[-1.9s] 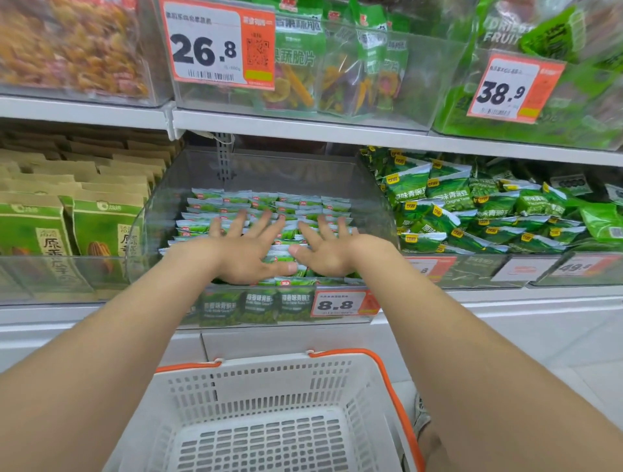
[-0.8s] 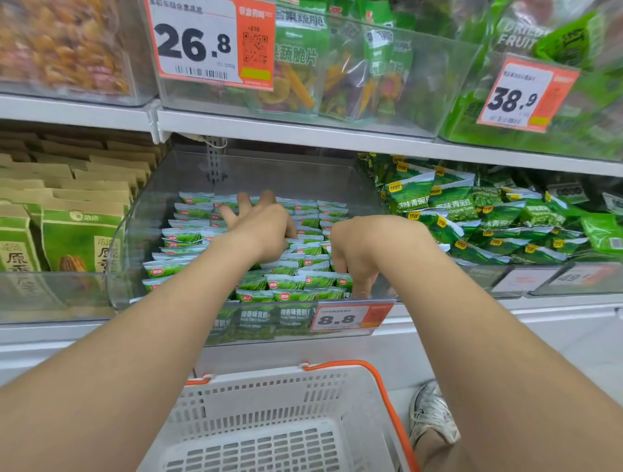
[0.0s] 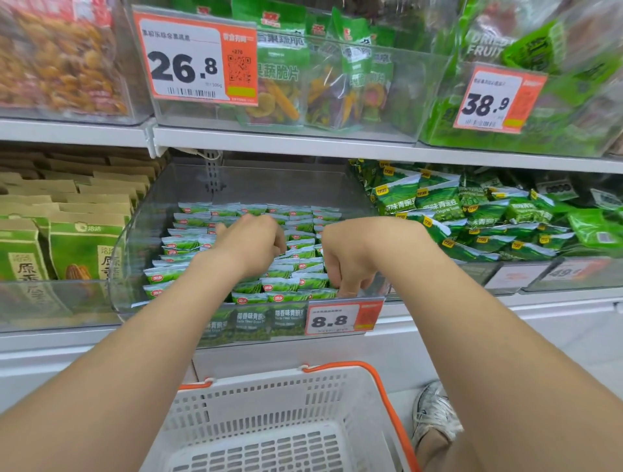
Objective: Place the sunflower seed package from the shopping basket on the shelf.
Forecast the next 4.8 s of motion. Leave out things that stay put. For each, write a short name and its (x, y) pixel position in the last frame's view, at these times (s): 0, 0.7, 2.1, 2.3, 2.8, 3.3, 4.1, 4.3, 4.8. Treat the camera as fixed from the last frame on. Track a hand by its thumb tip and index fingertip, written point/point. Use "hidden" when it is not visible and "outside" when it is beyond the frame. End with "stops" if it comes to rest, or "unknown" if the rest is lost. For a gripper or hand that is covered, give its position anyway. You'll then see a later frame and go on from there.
left hand: (272, 244)/(281, 250) (277, 249)/(281, 255) (227, 234)/(214, 221) (228, 244)/(211, 218) (221, 246)/(210, 223) (231, 260)/(213, 227) (210, 291)/(211, 280) (209, 294)/(211, 285) (217, 294)/(210, 290)
right hand: (348, 289)/(349, 285) (359, 276)/(349, 276) (279, 225)/(273, 222) (260, 228)/(253, 219) (233, 257)/(249, 224) (230, 278)/(243, 237) (240, 277)/(246, 279) (243, 287)/(247, 284) (258, 305)/(260, 239)

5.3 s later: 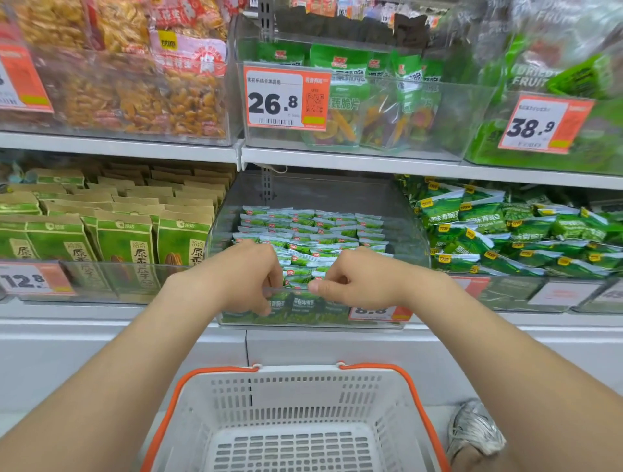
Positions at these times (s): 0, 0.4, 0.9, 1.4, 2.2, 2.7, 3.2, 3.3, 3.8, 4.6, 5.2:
clear plastic bin of green pea packets: (311, 253) (314, 250) (314, 240) (314, 240) (328, 244) stops
orange and white 8.8 price tag: (380, 312) (380, 312) (380, 312) (380, 290) (248, 289) (244, 297) stops
left hand: (269, 309)/(276, 292) (270, 297)/(272, 292) (273, 269)/(281, 266) (286, 278)/(284, 279) (204, 247)/(206, 212) (174, 242)/(173, 198) (46, 221)/(77, 220) (49, 215)/(79, 217) (56, 221)/(84, 203) (29, 212)/(41, 222) (43, 191)/(40, 194)
right hand: (305, 287)/(348, 298) (344, 301)/(353, 295) (348, 286)/(352, 275) (369, 298)/(373, 282) (250, 281)/(247, 282) (206, 240)/(198, 214) (140, 215)/(139, 208) (128, 216)/(134, 217) (127, 217)/(135, 220) (116, 200)/(144, 186) (102, 201)/(143, 193)

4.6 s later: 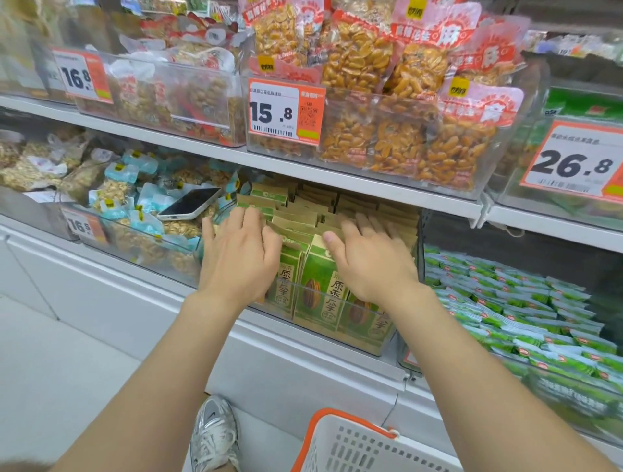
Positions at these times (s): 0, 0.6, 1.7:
left hand: (264, 228)/(263, 237) (275, 211)/(265, 211) (315, 225)/(310, 220)

